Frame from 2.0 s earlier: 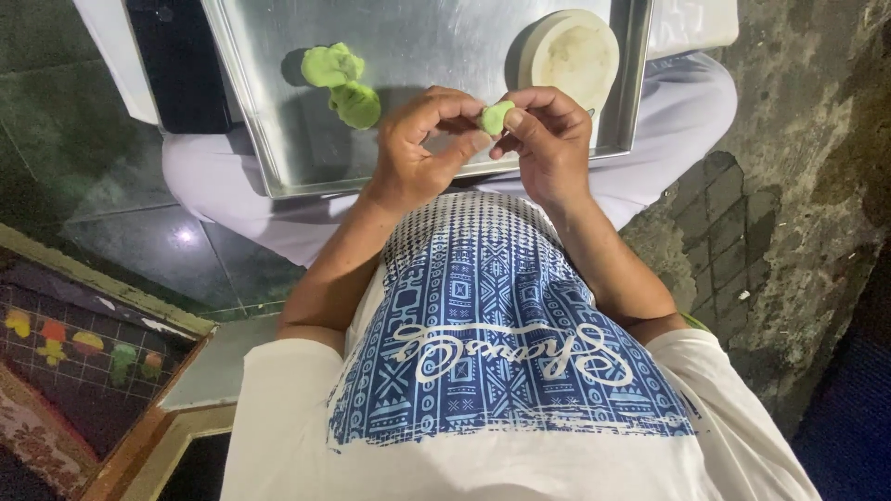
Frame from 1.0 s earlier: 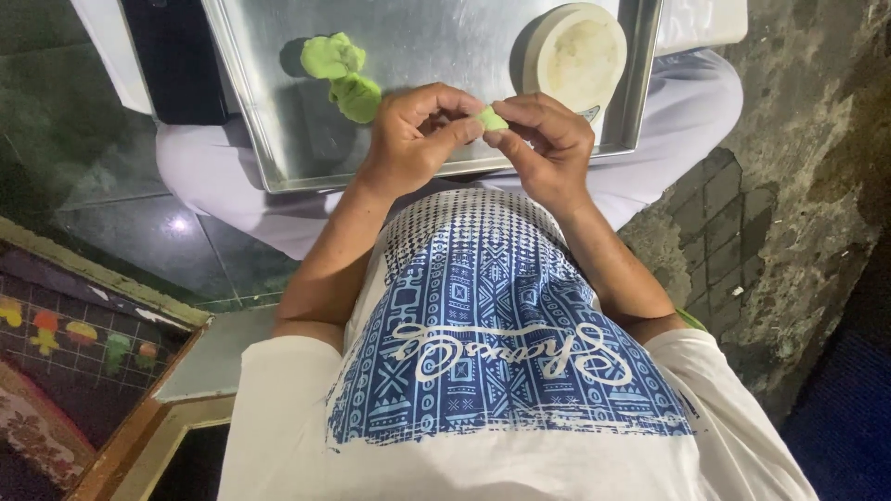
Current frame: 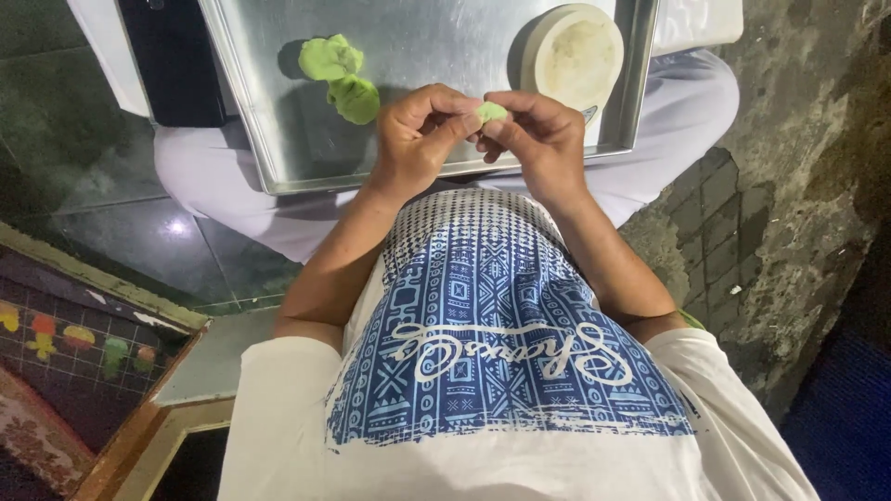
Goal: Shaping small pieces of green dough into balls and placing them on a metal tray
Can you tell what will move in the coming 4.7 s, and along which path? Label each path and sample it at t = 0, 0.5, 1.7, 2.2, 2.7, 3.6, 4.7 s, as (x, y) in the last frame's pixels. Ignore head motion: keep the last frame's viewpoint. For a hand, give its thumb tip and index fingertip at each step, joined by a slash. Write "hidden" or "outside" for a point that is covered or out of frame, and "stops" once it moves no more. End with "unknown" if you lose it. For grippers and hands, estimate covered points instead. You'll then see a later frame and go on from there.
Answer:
piece of green dough: (491, 113) (488, 121) (488, 124) (517, 108) hidden hidden (491, 80)
left hand: (478, 118)/(480, 111) (480, 123)/(476, 118) (476, 121)/(475, 116) (397, 70)/(403, 67) (363, 77)/(358, 105) (484, 116)/(480, 90) (489, 66)/(487, 61)
right hand: (489, 123)/(488, 98) (476, 141)/(486, 93) (472, 129)/(481, 109) (513, 109)/(520, 104) (568, 84)/(568, 53) (497, 118)/(497, 107) (480, 86)/(495, 72)

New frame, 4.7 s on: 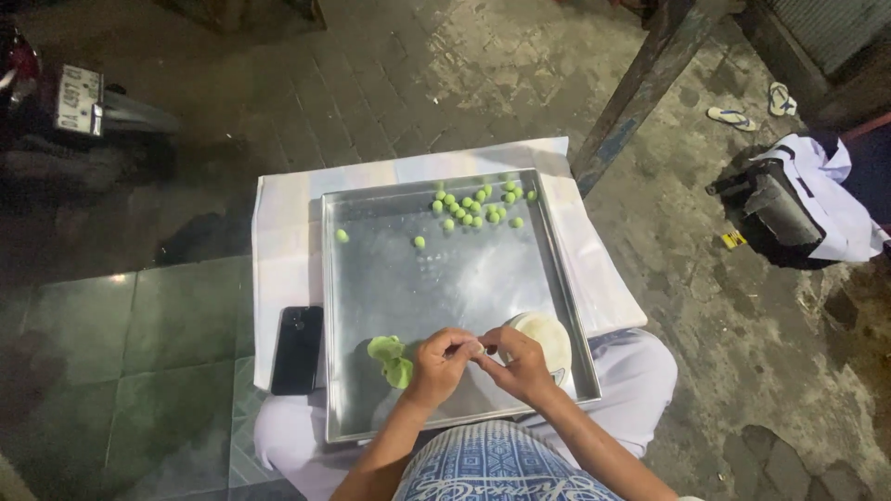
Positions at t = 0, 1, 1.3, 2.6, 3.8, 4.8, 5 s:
right hand: (472, 352)/(478, 344) (478, 345)/(476, 339) (479, 339)/(479, 335) (473, 350)/(481, 343) (488, 350)/(485, 343) stops

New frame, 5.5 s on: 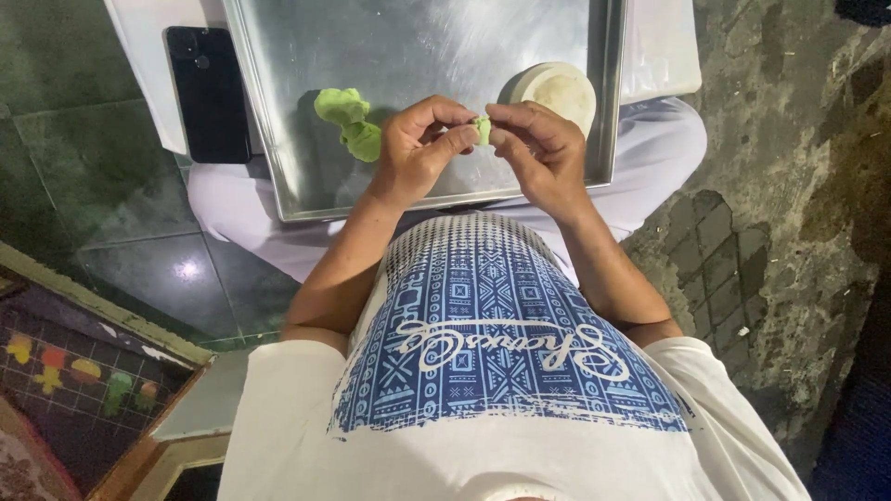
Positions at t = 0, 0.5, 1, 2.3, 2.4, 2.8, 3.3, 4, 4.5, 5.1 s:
piece of green dough: (483, 131) (491, 127) (491, 131) (489, 140) (487, 144) (487, 145) (487, 143) (488, 146) (489, 142) (512, 159)
tiny bit of green dough: hidden hidden hidden hidden hidden hidden hidden hidden (469, 145) (432, 131)
left hand: (478, 126)/(476, 120) (478, 140)/(485, 117) (478, 138)/(478, 121) (472, 143)/(479, 133) (470, 143)/(475, 137) (473, 146)/(474, 141) (470, 144)/(474, 140) (475, 147)/(471, 145) (483, 153)/(481, 138) (438, 116)/(444, 113)
right hand: (493, 131)/(489, 108) (487, 133)/(482, 117) (491, 136)/(484, 118) (482, 153)/(486, 130) (482, 153)/(483, 130) (482, 153)/(484, 136) (482, 153)/(487, 135) (488, 149)/(481, 137) (486, 147)/(487, 138) (497, 162)/(504, 158)

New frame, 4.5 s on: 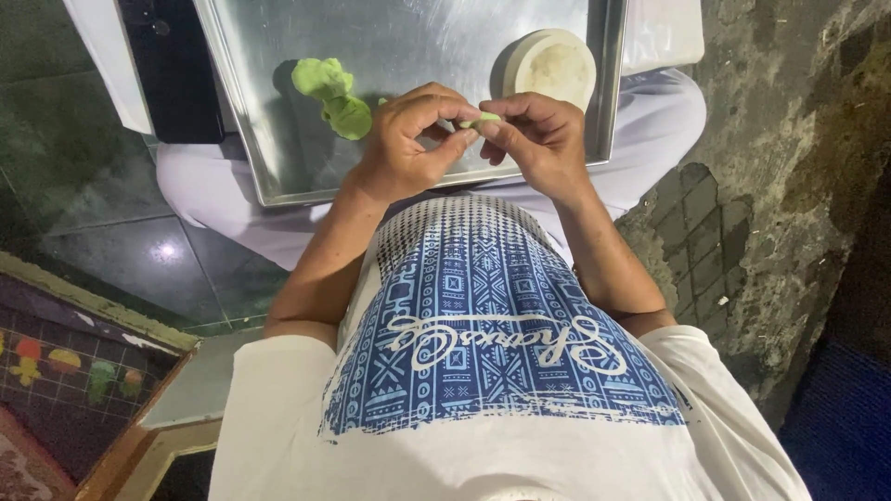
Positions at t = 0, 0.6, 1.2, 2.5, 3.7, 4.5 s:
piece of green dough: (486, 120) (509, 138) (543, 97) (542, 50) hidden hidden
tiny bit of green dough: (465, 124) (420, 108) (379, 93) stops
left hand: (479, 132)/(478, 116) (428, 91)/(435, 88) (344, 105)/(351, 115) (337, 72)/(347, 78) (469, 122)/(475, 135) (469, 121)/(477, 127)
right hand: (482, 126)/(483, 115) (493, 141)/(501, 138) (604, 69)/(607, 56) (541, 81)/(546, 57) (466, 157)/(449, 109) (454, 140)/(455, 116)

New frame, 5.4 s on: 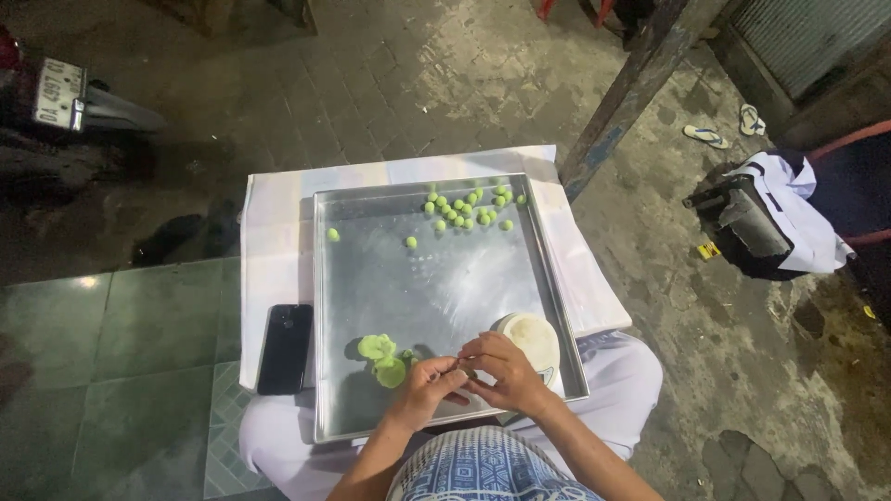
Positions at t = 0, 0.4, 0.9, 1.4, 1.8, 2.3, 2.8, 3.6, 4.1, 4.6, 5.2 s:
piece of green dough: hidden hidden (459, 360) (463, 358) (461, 361) (461, 351) (457, 337) (459, 362) stops
left hand: (466, 373)/(476, 374) (459, 362)/(462, 356) (459, 367)/(461, 354) (455, 359)/(462, 350) (459, 366)/(459, 357) (459, 358)/(457, 347) (446, 334)/(449, 325) (452, 359)/(445, 328) (456, 357)/(464, 351) (454, 355)/(453, 348) (454, 359)/(454, 353)
right hand: (458, 376)/(462, 368) (461, 374)/(456, 356) (464, 365)/(465, 362) (462, 359)/(463, 359) (463, 363)/(461, 362) (464, 356)/(465, 354) (468, 335)/(462, 333) (467, 360)/(460, 361) (464, 366)/(465, 352) (468, 364)/(465, 349) (467, 362)/(461, 358)

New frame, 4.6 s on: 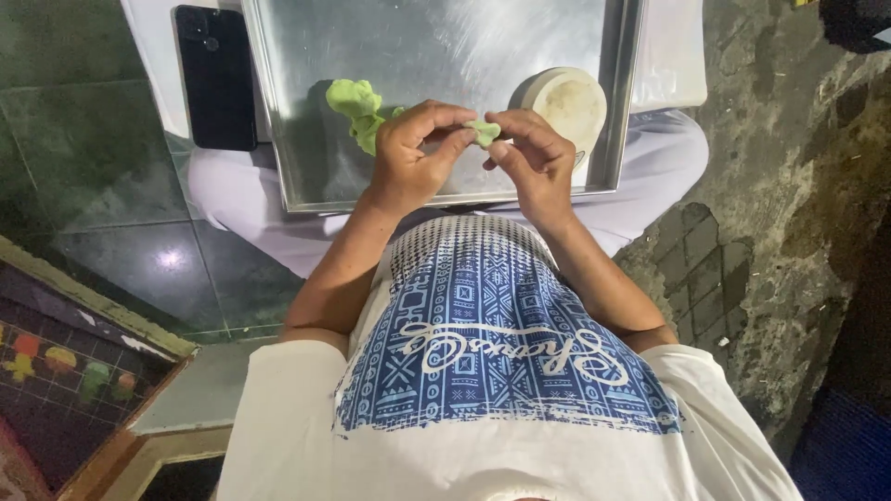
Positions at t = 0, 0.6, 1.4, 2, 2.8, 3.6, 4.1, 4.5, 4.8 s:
piece of green dough: (484, 132) (480, 140) (478, 147) (477, 138) (486, 137) (484, 164) (483, 155) stops
left hand: (473, 129)/(473, 117) (471, 134)/(472, 124) (472, 132)/(477, 128) (459, 130)/(474, 109) (480, 149)/(482, 119) (480, 157)/(477, 112) (479, 142)/(480, 149) (481, 150)/(472, 151) (471, 145)/(473, 139)
right hand: (489, 142)/(489, 118) (488, 139)/(479, 130) (492, 133)/(484, 131) (496, 141)/(486, 126) (496, 144)/(496, 137) (482, 155)/(485, 163) (489, 142)/(485, 139) (494, 145)/(495, 138) (485, 148)/(485, 151)

